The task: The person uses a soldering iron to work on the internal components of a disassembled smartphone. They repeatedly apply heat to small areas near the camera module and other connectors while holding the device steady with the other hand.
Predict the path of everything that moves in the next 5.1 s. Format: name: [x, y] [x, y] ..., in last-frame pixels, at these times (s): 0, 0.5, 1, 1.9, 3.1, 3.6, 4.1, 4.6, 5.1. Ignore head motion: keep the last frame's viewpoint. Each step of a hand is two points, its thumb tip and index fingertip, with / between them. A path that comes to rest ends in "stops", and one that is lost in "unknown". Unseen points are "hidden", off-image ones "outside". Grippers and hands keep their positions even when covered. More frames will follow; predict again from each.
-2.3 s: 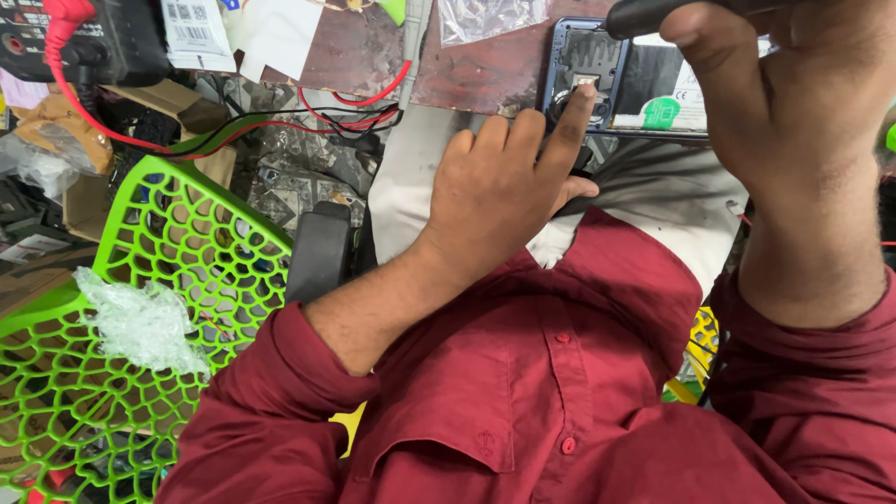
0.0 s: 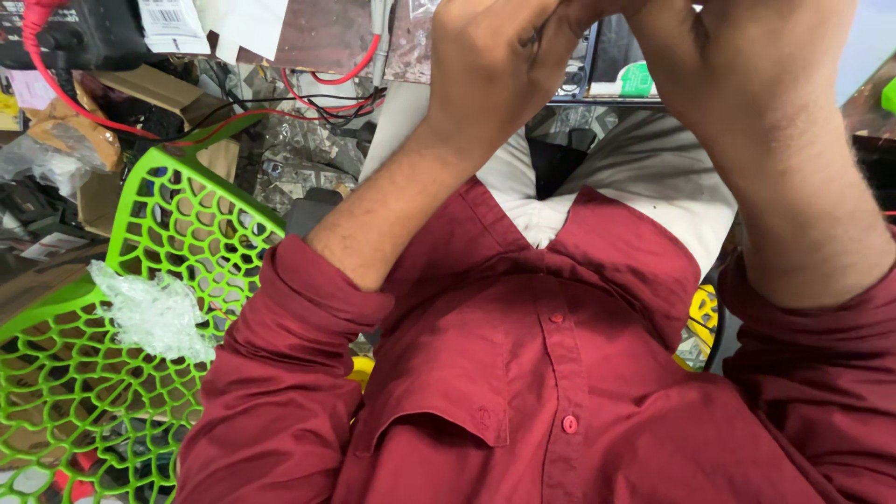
silver-gray pen-shaped electric screwdriver: hidden hidden hidden outside outside outside outside [832, 154] [789, 210]

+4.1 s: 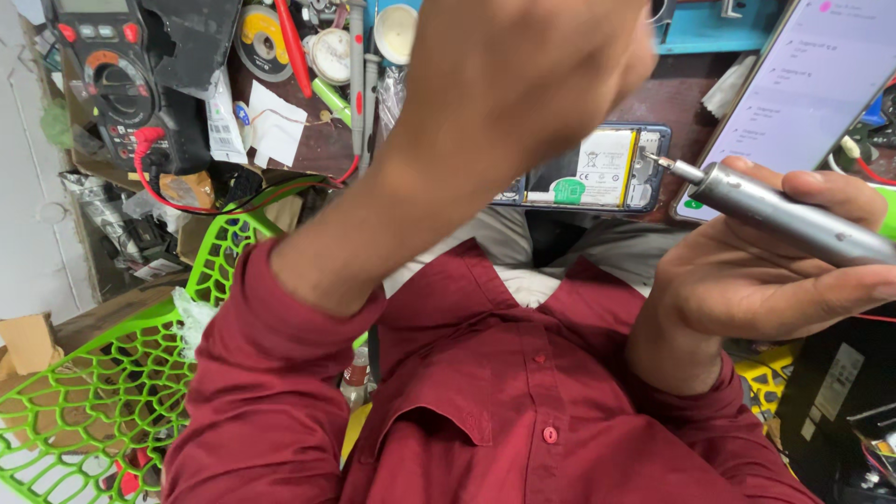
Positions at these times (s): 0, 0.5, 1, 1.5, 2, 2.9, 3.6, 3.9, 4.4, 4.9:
silver-gray pen-shaped electric screwdriver: [819, 230] [653, 296] [621, 340] [582, 354] [536, 321] [612, 215] [542, 160] stops
right hand: [892, 269]/[852, 188] [703, 363]/[659, 250] [657, 414]/[619, 287] [589, 412]/[585, 298] [523, 358]/[559, 292] [639, 259]/[686, 179] [526, 190]/[566, 127] stops

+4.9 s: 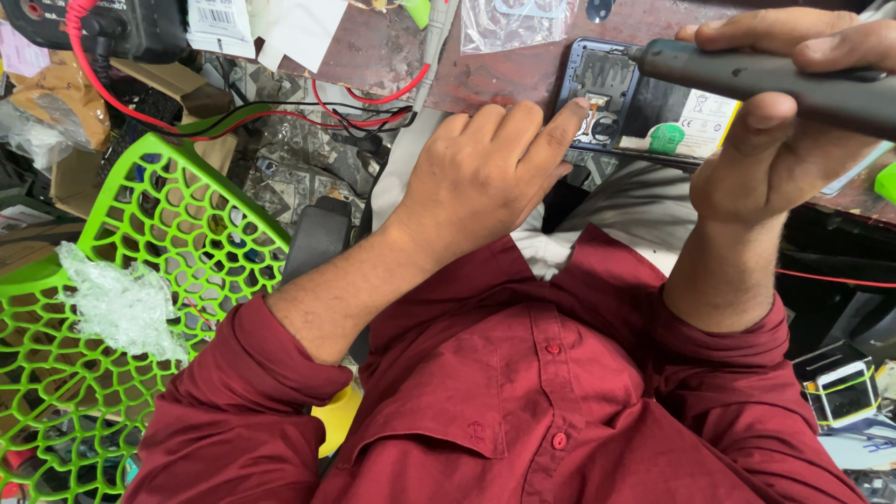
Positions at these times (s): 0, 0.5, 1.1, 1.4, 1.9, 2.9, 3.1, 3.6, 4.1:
silver-gray pen-shaped electric screwdriver: [790, 85] [786, 87] [786, 82] [783, 81] [774, 69] [768, 43] [666, 48] [836, 90] outside
left hand: [563, 165]/[584, 97] [562, 165]/[583, 98] [563, 164]/[585, 98] [561, 165]/[583, 99] [563, 160]/[584, 95] [553, 152]/[577, 100] [563, 164]/[584, 102] [581, 182]/[592, 112] [625, 190]/[618, 49]
right hand: [760, 119]/[823, 40] [755, 124]/[816, 48] [773, 123]/[823, 42] [769, 119]/[822, 37] [736, 94]/[782, 24] [729, 65]/[741, 54] [724, 62]/[735, 57] [861, 101]/[817, 95] outside

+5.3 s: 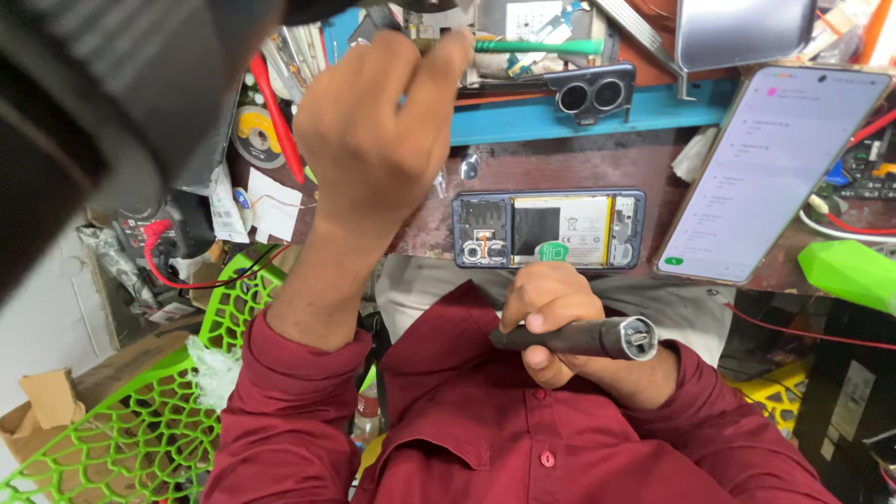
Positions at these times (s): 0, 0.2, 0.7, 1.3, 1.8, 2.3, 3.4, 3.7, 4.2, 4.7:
silver-gray pen-shaped electric screwdriver: [577, 337] [572, 357] [588, 358] [592, 368] [592, 380] [732, 486] outside [765, 500] [640, 468] [649, 480]
left hand: [456, 59]/[464, 40] [505, 70]/[499, 64] [505, 81]/[495, 93] [530, 75]/[527, 79] [542, 91]/[523, 93] [550, 117]/[549, 120] [581, 273]/[560, 265] [516, 357]/[505, 343] [495, 409]/[480, 392] [485, 414]/[471, 401]
right hand: [526, 354]/[536, 319] [525, 370]/[532, 337] [534, 371]/[545, 339] [540, 380]/[551, 351] [537, 393]/[548, 363] outside/[681, 435] outside outside/[793, 472] outside/[665, 431] outside/[678, 460]

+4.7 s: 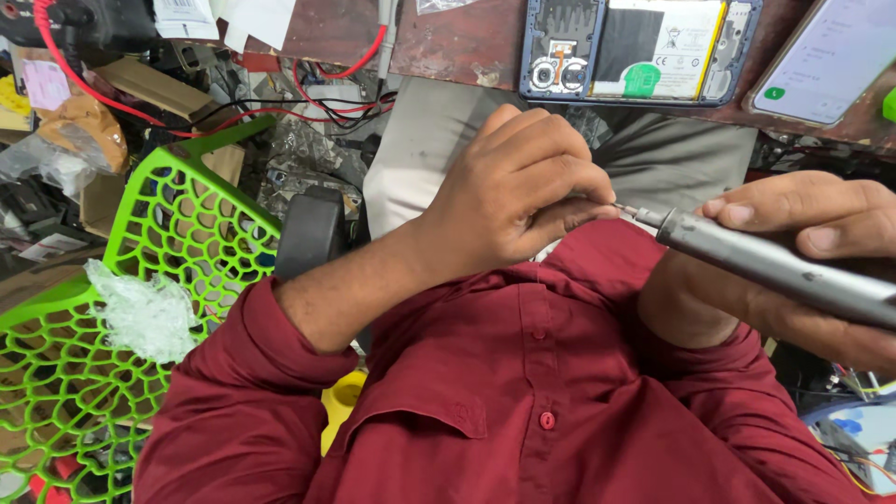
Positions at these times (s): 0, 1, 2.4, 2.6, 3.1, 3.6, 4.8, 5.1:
silver-gray pen-shaped electric screwdriver: [798, 276] [765, 243] [791, 90] [788, 54] [773, 40] [760, 25] [866, 34] [845, 47]
left hand: [609, 216]/[601, 195] [573, 168]/[569, 156] [567, 115]/[497, 115] [567, 123]/[517, 66] [551, 114]/[531, 35] [551, 119]/[530, 39] [555, 126]/[532, 47] [569, 137]/[551, 64]
right hand: [861, 344]/[840, 246] [800, 309]/[800, 242] [806, 143]/[833, 49] [807, 116]/[837, 6] [739, 83]/outside [698, 69]/outside outside [889, 63]/outside

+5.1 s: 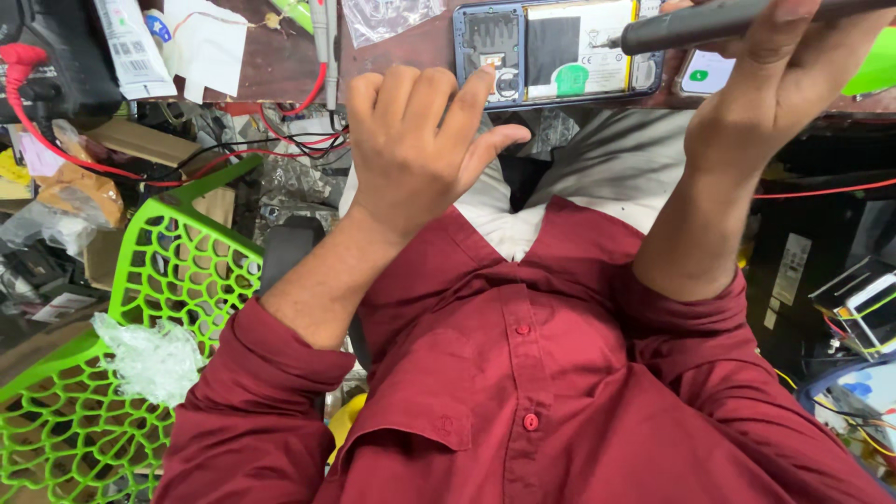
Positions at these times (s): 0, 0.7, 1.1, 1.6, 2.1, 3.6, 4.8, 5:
silver-gray pen-shaped electric screwdriver: [756, 17] [718, 71] [733, 108] [719, 129] [695, 140] [584, 43] [563, 40] [567, 55]
left hand: [517, 135]/[485, 69] [547, 158]/[540, 133] [547, 177]/[530, 159] [545, 197]/[527, 180] [503, 157]/[506, 152] [484, 107]/[448, 92] stops
right hand: [794, 27]/outside [822, 52]/[744, 41] [840, 90]/[749, 80] [836, 126]/[760, 78] [794, 182]/[692, 114] [528, 88]/[549, 5] [473, 94]/[501, 51] [469, 104]/[496, 57]

